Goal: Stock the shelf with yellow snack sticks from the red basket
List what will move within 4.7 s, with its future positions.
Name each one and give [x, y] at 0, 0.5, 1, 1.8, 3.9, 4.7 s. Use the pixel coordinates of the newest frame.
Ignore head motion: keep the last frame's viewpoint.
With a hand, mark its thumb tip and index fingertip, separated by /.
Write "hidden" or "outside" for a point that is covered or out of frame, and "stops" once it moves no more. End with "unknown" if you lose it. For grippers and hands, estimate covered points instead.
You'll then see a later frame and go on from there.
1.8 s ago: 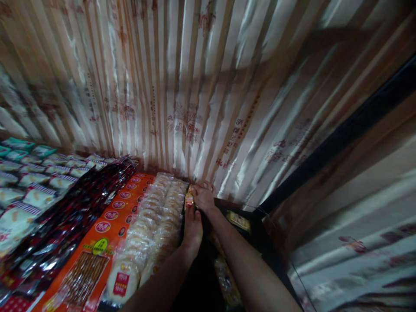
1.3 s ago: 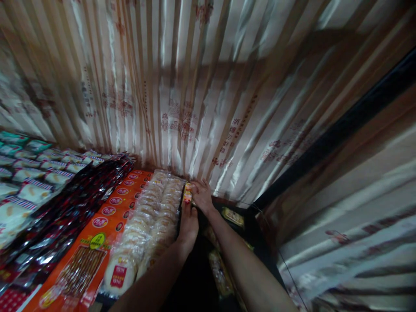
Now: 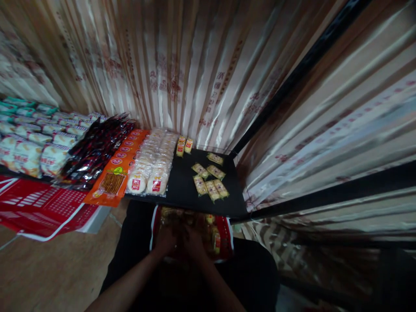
yellow snack stick with red label: hidden hidden hidden [183, 223] [182, 151] [181, 150]
right hand: [186, 233]/[181, 224] [184, 216]/[180, 216] unknown

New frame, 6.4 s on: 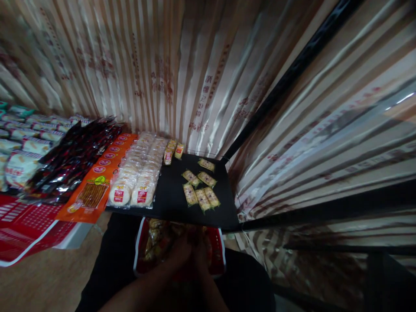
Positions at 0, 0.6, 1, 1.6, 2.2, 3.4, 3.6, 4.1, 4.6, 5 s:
yellow snack stick with red label: hidden hidden [176, 231] [176, 192] [171, 168] [170, 163] stops
right hand: [194, 239]/[191, 232] [184, 245]/[185, 239] [176, 248]/[177, 239] [176, 204]/[177, 196] [173, 173]/[173, 167] [173, 169]/[170, 164] [175, 172]/[172, 165] [178, 210]/[170, 200] [169, 250]/[167, 239] [170, 248]/[166, 240]

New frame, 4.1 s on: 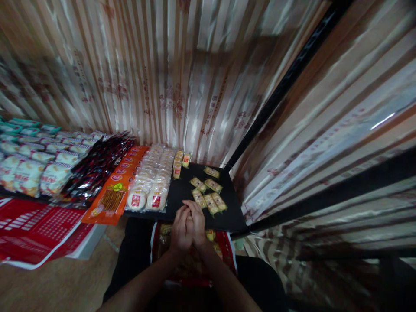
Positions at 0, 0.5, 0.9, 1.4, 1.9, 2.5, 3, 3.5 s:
yellow snack stick with red label: hidden hidden hidden hidden [178, 226] [180, 190] [179, 176] [177, 174]
left hand: [188, 218]/[191, 208] [171, 257]/[175, 249] [172, 258]/[173, 249] [173, 259]/[172, 244] [177, 237]/[174, 226] [178, 201]/[178, 193] [179, 189]/[178, 183] [179, 186]/[179, 182]
right hand: [190, 214]/[182, 205] [181, 256]/[178, 245] [182, 255]/[177, 247] [183, 253]/[183, 244] [182, 236]/[182, 229] [183, 197]/[182, 190] [182, 184]/[181, 178] [180, 181]/[181, 173]

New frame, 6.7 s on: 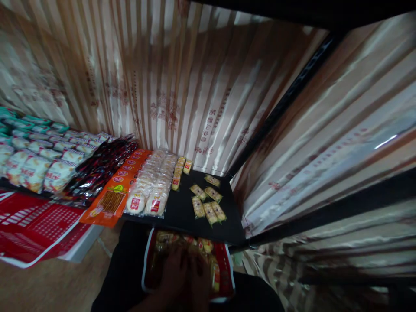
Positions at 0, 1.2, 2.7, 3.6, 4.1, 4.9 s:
left hand: [183, 260]/[187, 250] [180, 203]/[179, 195] [183, 246]/[185, 232] [163, 238]/[166, 235] [163, 249]/[168, 238] [169, 258]/[174, 248]
right hand: [194, 260]/[195, 255] [181, 197]/[182, 188] [184, 231]/[179, 220] [172, 247]/[168, 238] [179, 243]/[174, 241] [185, 244]/[182, 236]

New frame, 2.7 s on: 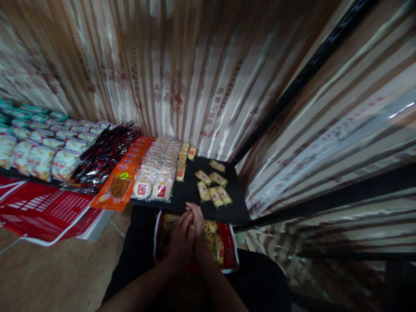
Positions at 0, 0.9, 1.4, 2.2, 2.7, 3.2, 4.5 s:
yellow snack stick with red label: hidden hidden hidden [184, 227] [185, 207] [185, 188] [179, 179]
left hand: [190, 227]/[192, 215] [171, 220]/[173, 218] [171, 230]/[176, 220] [178, 238]/[182, 230] [179, 216]/[180, 211] [180, 206]/[181, 195] [181, 196]/[183, 190]
right hand: [191, 214]/[185, 204] [179, 228]/[175, 220] [186, 224]/[181, 223] [192, 226]/[189, 219] [188, 208]/[191, 200] [187, 192]/[188, 188] [186, 188]/[186, 182]

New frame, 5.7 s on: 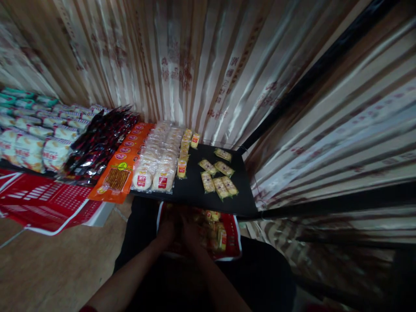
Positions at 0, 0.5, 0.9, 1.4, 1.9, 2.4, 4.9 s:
yellow snack stick with red label: hidden hidden [178, 214] [183, 211] [186, 190] [183, 175] [179, 177]
left hand: [173, 224]/[176, 212] [175, 217]/[179, 212] [174, 215]/[177, 208] [178, 217]/[179, 208] [178, 199]/[180, 188] [179, 197]/[183, 184] [179, 217]/[182, 210]
right hand: [183, 227]/[177, 213] [181, 225]/[176, 213] [185, 223]/[185, 216] [186, 218]/[183, 209] [189, 196]/[188, 189] [187, 180]/[186, 176] [185, 203]/[183, 199]

